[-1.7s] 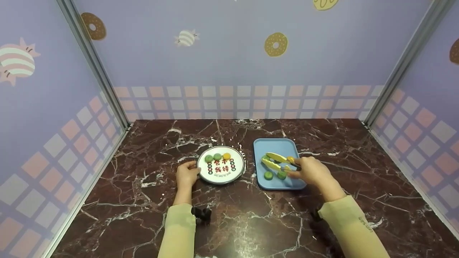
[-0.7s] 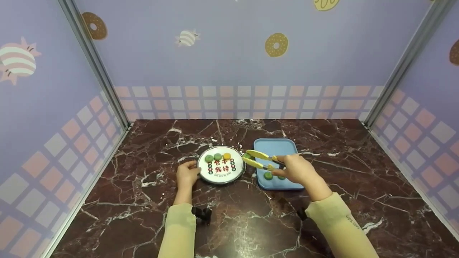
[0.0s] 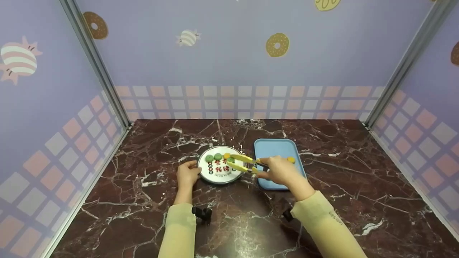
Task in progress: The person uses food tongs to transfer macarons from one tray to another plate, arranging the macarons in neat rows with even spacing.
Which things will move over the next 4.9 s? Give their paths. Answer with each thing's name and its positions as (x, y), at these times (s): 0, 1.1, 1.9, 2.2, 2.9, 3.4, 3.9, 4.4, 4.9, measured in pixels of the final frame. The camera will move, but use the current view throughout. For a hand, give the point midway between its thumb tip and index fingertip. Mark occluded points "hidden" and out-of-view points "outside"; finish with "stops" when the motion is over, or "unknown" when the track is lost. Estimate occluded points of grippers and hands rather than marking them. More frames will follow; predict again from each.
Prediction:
yellow food tongs: (248, 165) (229, 168) (228, 169) (228, 169) (238, 168) (250, 165) (266, 163) (281, 162) (292, 162)
green macaron: (230, 161) (212, 165) stops
right hand: (253, 167) (237, 173) (236, 173) (235, 173) (243, 170) (255, 169) (272, 170) (286, 166) (294, 166)

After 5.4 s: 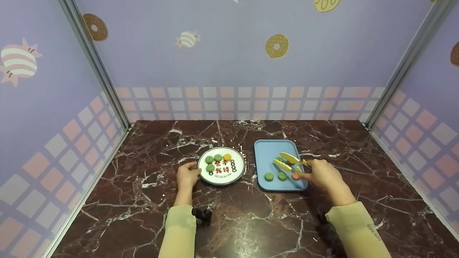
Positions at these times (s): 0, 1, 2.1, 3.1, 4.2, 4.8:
yellow food tongs: (293, 164) (293, 165) (282, 163) (261, 163) (239, 168) (237, 169)
green macaron: (279, 160) (279, 160) (266, 158) (245, 159) (222, 164) (220, 166)
right hand: (295, 168) (295, 169) (287, 168) (265, 167) (245, 172) (243, 173)

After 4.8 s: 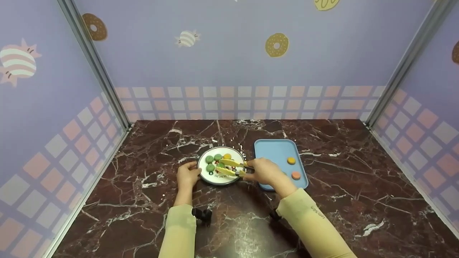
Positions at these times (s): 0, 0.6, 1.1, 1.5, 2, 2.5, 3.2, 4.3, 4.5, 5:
yellow food tongs: (237, 168) (237, 169) (240, 167) (251, 166) (264, 163) (278, 162) (295, 162) (304, 165) stops
right hand: (243, 173) (242, 173) (247, 171) (255, 168) (269, 170) (284, 168) (300, 166) (310, 172) stops

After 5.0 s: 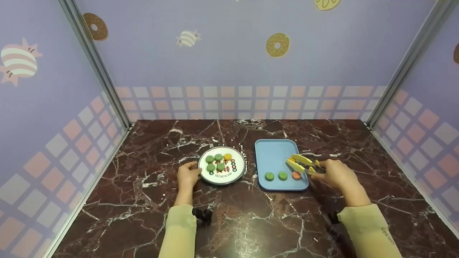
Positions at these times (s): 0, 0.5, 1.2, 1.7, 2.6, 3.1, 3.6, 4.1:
yellow food tongs: (306, 166) (304, 164) (291, 163) (279, 162) (256, 164) (248, 165) stops
yellow macaron: (292, 161) (290, 159) (276, 158) (263, 157) (240, 161) (231, 162) stops
right hand: (311, 171) (310, 170) (293, 167) (286, 168) (262, 170) (253, 171) stops

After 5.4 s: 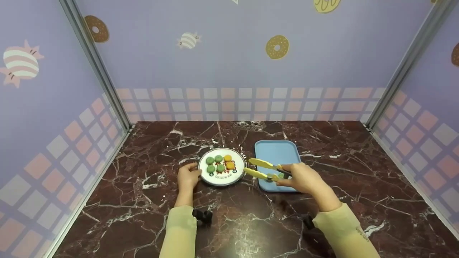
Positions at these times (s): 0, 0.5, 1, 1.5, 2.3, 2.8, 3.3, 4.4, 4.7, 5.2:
yellow food tongs: (268, 171) (278, 177) (287, 181) (286, 182) (286, 182) (286, 180) (284, 177) (257, 173) (248, 174) (236, 175)
green macaron: (269, 178) (269, 178) (269, 178) (269, 178) (269, 177) (268, 175) (265, 171) (238, 170) (229, 171) (218, 173)
right hand: (274, 175) (287, 179) (293, 182) (294, 183) (294, 184) (293, 181) (292, 179) (264, 175) (256, 177) (247, 179)

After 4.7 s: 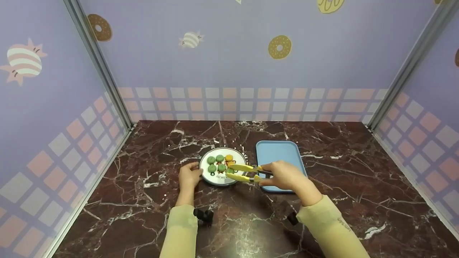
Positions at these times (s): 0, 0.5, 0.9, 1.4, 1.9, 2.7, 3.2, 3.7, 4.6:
yellow food tongs: (250, 173) (238, 175) (233, 176) (233, 176) (233, 176) (249, 174) (268, 174) (283, 177) (302, 181)
green macaron: (230, 171) (219, 173) (215, 174) stops
right hand: (257, 177) (248, 179) (244, 179) (244, 180) (244, 180) (256, 178) (276, 177) (291, 180) (309, 183)

